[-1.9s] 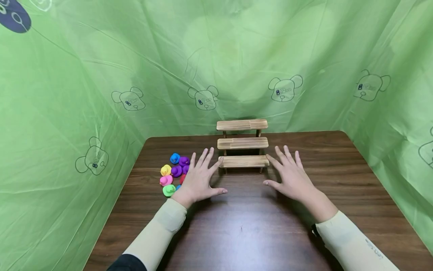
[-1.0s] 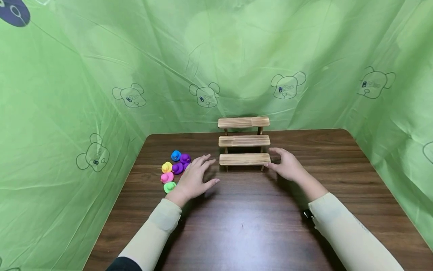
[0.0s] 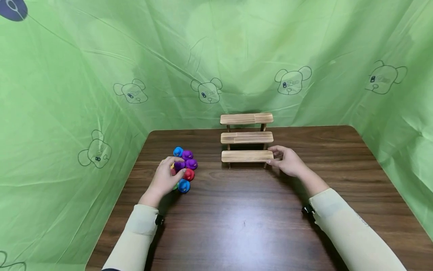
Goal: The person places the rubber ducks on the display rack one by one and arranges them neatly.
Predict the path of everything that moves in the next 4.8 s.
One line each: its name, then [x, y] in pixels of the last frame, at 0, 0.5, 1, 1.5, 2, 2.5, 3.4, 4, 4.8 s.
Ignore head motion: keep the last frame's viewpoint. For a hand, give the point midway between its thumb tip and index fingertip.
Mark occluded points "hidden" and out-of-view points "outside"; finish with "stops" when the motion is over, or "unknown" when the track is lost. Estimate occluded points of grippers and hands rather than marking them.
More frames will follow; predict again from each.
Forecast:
yellow rubber duck: [173, 166] [173, 166] [169, 163] [168, 161] [176, 146] [203, 133] [238, 123] [256, 118] [263, 116]
left hand: [182, 166] [166, 159] [166, 163] [163, 160] [170, 142] [200, 130] [237, 119] [256, 113] [265, 112]

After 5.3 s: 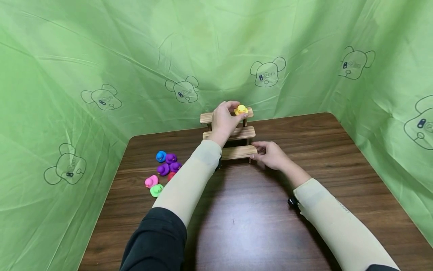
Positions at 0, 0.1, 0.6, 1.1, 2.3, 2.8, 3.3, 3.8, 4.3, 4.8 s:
blue rubber duck: [161, 157] [161, 157] [161, 157] [161, 157] [161, 157] [160, 155] [160, 155] [159, 154] [161, 145] [173, 134]
left hand: [243, 108] [242, 108] [227, 109] [198, 119] [156, 153] [158, 155] [158, 156] [155, 152] [158, 143] [170, 132]

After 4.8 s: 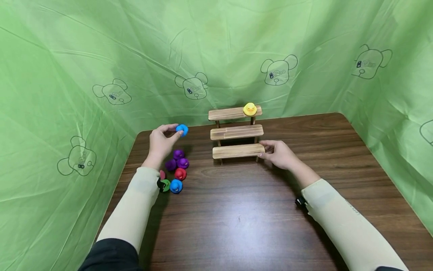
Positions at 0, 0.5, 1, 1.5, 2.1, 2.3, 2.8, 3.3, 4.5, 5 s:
blue rubber duck: [182, 130] [190, 125] [199, 119] [215, 113] [229, 111] [231, 111] stops
left hand: [178, 129] [186, 122] [196, 115] [212, 109] [227, 106] [230, 106] [233, 105] [234, 106] [221, 109] [201, 120]

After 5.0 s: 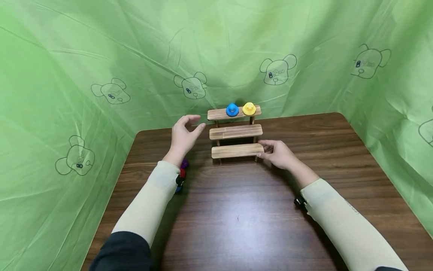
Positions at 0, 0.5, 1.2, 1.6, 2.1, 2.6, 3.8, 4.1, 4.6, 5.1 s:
pink rubber duck: [158, 175] [158, 175] [158, 175] [158, 175] [157, 175] [157, 175] [156, 168] [157, 163] [164, 153] [174, 139]
left hand: [200, 120] [175, 138] [159, 162] [154, 173] [154, 176] [154, 177] [151, 168] [153, 162] [159, 152] [170, 137]

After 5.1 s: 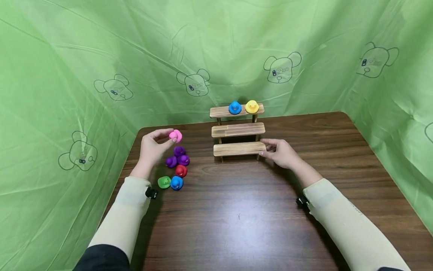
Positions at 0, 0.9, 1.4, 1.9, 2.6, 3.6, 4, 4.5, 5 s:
pink rubber duck: [176, 136] [196, 114] [209, 112] [217, 110] stops
left hand: [172, 134] [194, 111] [208, 107] [216, 106] [218, 106] [218, 106] [209, 109] [191, 121] [179, 135]

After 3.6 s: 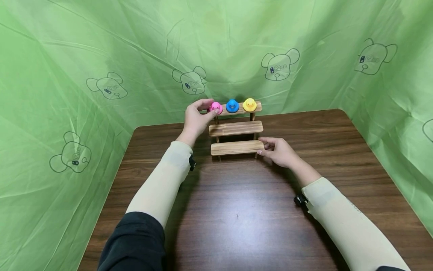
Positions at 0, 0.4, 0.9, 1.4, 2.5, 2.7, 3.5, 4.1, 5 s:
purple rubber duck: [169, 162] [169, 162] [169, 162] [169, 162] [168, 162] [168, 161] [166, 158] [173, 147] [208, 131]
left hand: [215, 104] [206, 107] [188, 120] [176, 135] [166, 161] [164, 162] [162, 157] [170, 146] [206, 129]

